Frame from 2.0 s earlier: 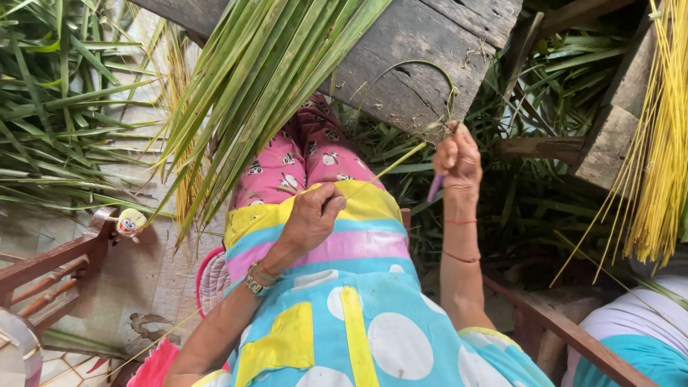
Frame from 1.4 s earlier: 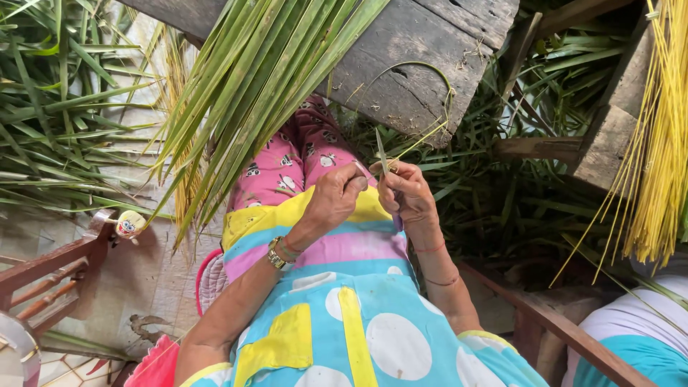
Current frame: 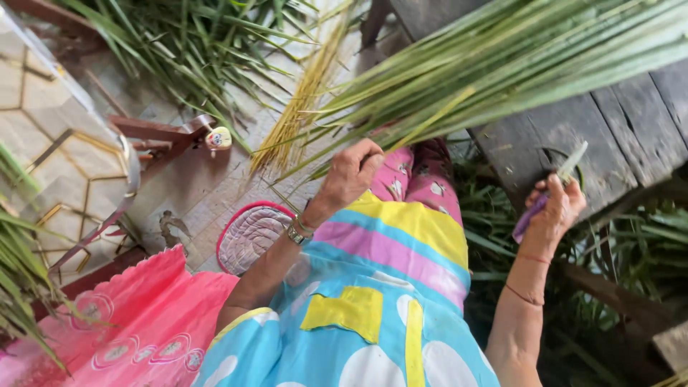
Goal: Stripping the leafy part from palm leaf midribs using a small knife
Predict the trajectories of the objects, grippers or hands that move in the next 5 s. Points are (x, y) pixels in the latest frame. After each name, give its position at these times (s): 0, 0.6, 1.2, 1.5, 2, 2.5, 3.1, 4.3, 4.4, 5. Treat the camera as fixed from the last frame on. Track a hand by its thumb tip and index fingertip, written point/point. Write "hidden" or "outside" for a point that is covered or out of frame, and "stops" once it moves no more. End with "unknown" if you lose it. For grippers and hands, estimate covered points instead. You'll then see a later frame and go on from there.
small knife with purple handle: (552, 188) (544, 185) (551, 191) (553, 185) (547, 187) (545, 190) (539, 203) (548, 188) (557, 176) (591, 166)
thin stripped palm midrib: (382, 154) (245, 40) (288, 75) (275, 103) hidden hidden hidden hidden hidden hidden
long palm leaflet with midrib: hidden hidden hidden hidden hidden hidden hidden (569, 119) (569, 119) (596, 136)
left hand: (380, 157)/(380, 161) (243, 50)/(245, 47) (270, 87)/(266, 94) (262, 119)/(257, 121) (291, 105)/(287, 105) (284, 84)/(285, 79) (422, 149)/(420, 142) (447, 167)/(445, 170) stops
right hand: (554, 178)/(552, 181) (548, 168)/(547, 183) (557, 170)/(555, 182) (559, 167)/(556, 181) (554, 169)/(553, 184) (553, 169)/(550, 183) (557, 173)/(551, 179) (571, 154)/(557, 161) (581, 141)/(569, 149) (602, 135)/(603, 142)

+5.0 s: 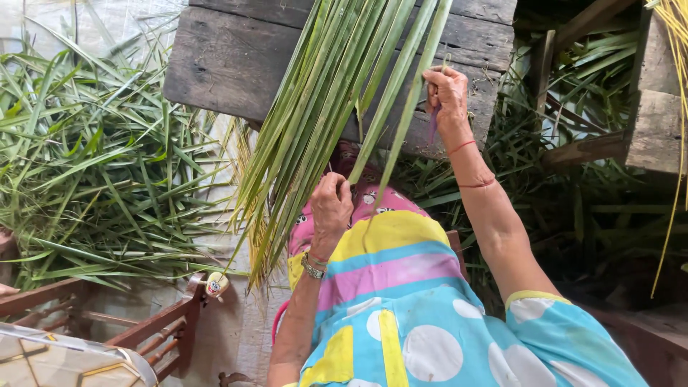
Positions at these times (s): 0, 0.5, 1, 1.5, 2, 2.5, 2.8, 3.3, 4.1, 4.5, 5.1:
small knife with purple handle: (439, 95) (469, 121) (446, 133) (439, 147) (483, 124) (512, 99) (469, 161) (427, 200) (421, 203) (412, 193) (391, 167)
long palm leaflet with midrib: (421, 75) (448, 112) (397, 173) (294, 195) (488, 50) (497, 76) (482, 93) (456, 109) (444, 106) (431, 100) (410, 93)
left hand: (344, 183)/(345, 186) (379, 178)/(373, 144) (393, 187)/(397, 170) (328, 204)/(330, 183) (433, 175)/(419, 129) (387, 194)/(397, 190) (387, 185)/(392, 185) (387, 180)/(389, 182) (384, 185)/(385, 187) (380, 183)/(379, 183) (372, 177)/(372, 176)
right hand: (423, 72)/(428, 76) (456, 101)/(457, 107) (430, 137)/(432, 106) (421, 149)/(419, 139) (451, 116)/(438, 127) (508, 56)/(483, 60) (450, 141)/(463, 126) (421, 207)/(423, 193) (414, 209)/(418, 197) (404, 197)/(409, 184) (386, 175)/(390, 163)

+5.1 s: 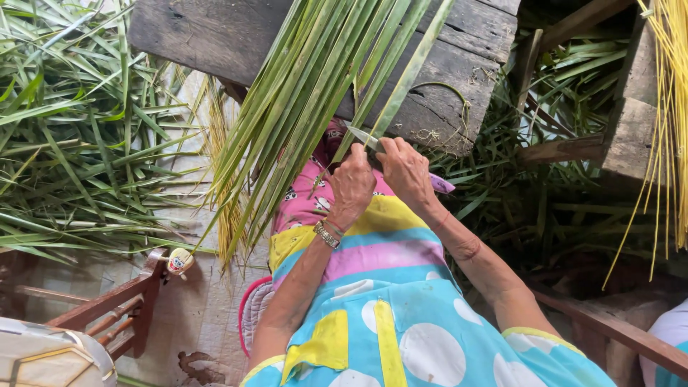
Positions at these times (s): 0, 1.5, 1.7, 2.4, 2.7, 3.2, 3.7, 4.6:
small knife with purple handle: (383, 148) (402, 112) (403, 115) (508, 74) (595, 93) (434, 155) (447, 158) (469, 191)
long palm leaflet with midrib: (411, 71) (405, 83) (403, 91) (374, 123) (367, 112) (394, 126) (451, 127) (555, 142)
left hand: (363, 157)/(362, 156) (338, 155)/(342, 153) (347, 151)/(350, 150) (286, 187)/(288, 195) (275, 165)/(276, 166) (398, 126)/(397, 129) (395, 170)/(392, 170) (474, 200)/(478, 205)
right hand: (377, 156)/(381, 143) (397, 115)/(396, 98) (395, 120)/(393, 102) (505, 65)/(510, 60) (595, 77)/(602, 74) (418, 141)/(418, 155) (440, 135)/(442, 145) (463, 176)/(464, 181)

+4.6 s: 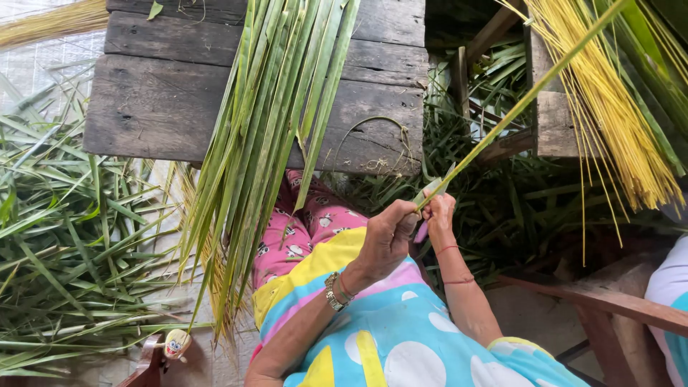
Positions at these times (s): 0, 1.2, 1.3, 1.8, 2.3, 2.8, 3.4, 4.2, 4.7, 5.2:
small knife with purple handle: (434, 202) (404, 208) (410, 200) (379, 215) (373, 216) (373, 216) (386, 211) (386, 196) (369, 197) (363, 204)
long palm leaflet with midrib: (484, 143) (435, 134) (436, 138) (416, 137) (400, 137) (397, 139) (393, 138) (395, 123) (391, 121) (371, 129)
left hand: (416, 215)/(421, 218) (375, 206)/(375, 211) (373, 208)/(374, 213) (367, 203)/(371, 207) (360, 199)/(366, 205) (360, 201)/(365, 205) (365, 206)/(370, 212) (354, 206)/(357, 214) (335, 197)/(340, 200) (328, 207)/(332, 214)
right hand: (425, 190)/(427, 194) (394, 196)/(388, 183) (402, 188)/(396, 176) (376, 216)/(372, 194) (371, 216)/(367, 193) (372, 217)/(370, 197) (379, 198)/(377, 183) (380, 180)/(376, 168) (363, 180)/(359, 168) (352, 191)/(346, 177)

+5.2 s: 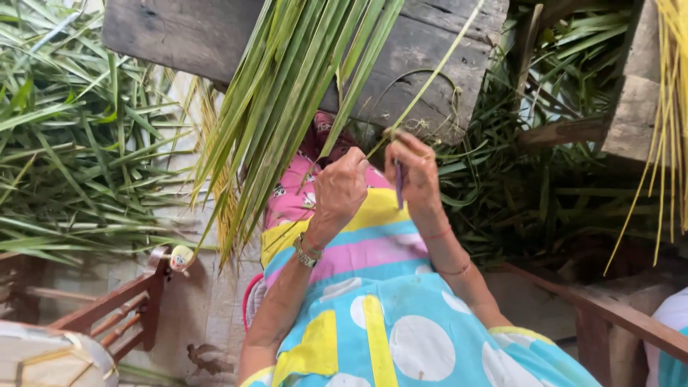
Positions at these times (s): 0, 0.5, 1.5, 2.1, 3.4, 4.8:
small knife with purple handle: (398, 163) (400, 162) (429, 152) (433, 152) (439, 156) (456, 163)
long palm leaflet with midrib: (430, 80) (437, 81) (409, 142) (387, 165) (463, 121) (435, 67)
left hand: (360, 160)/(363, 167) (378, 152)/(374, 153) (376, 172)/(374, 176) (384, 169)/(385, 173) (377, 165)/(382, 172) (382, 158)/(390, 146)
right hand: (389, 147)/(386, 130) (396, 139)/(394, 126) (428, 131)/(425, 120) (434, 136)/(431, 125) (429, 145)/(428, 129) (454, 156)/(448, 140)

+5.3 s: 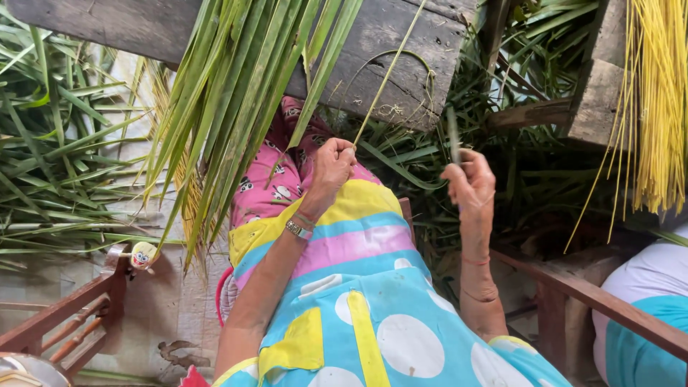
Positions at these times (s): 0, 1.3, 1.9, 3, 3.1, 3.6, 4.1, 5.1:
small knife with purple handle: (458, 163) (373, 155) (383, 157) (387, 133) (384, 132) (363, 144) (361, 142) (373, 120)
long palm leaflet with midrib: (390, 71) (413, 62) (421, 64) (420, 46) (404, 44) (419, 39) (413, 39) (396, 62)
left hand: (352, 153)/(355, 147) (365, 151)/(367, 149) (368, 150)/(370, 149) (363, 151)/(366, 152) (359, 155)/(362, 154) (351, 148)/(356, 146) (349, 146)/(352, 145) (336, 165)/(341, 165)
right hand: (449, 169)/(452, 153) (373, 159)/(372, 142) (377, 149)/(372, 135) (383, 122)/(380, 104) (381, 117)/(375, 102) (361, 147)/(356, 130) (360, 144)/(354, 131) (371, 120)/(362, 110)

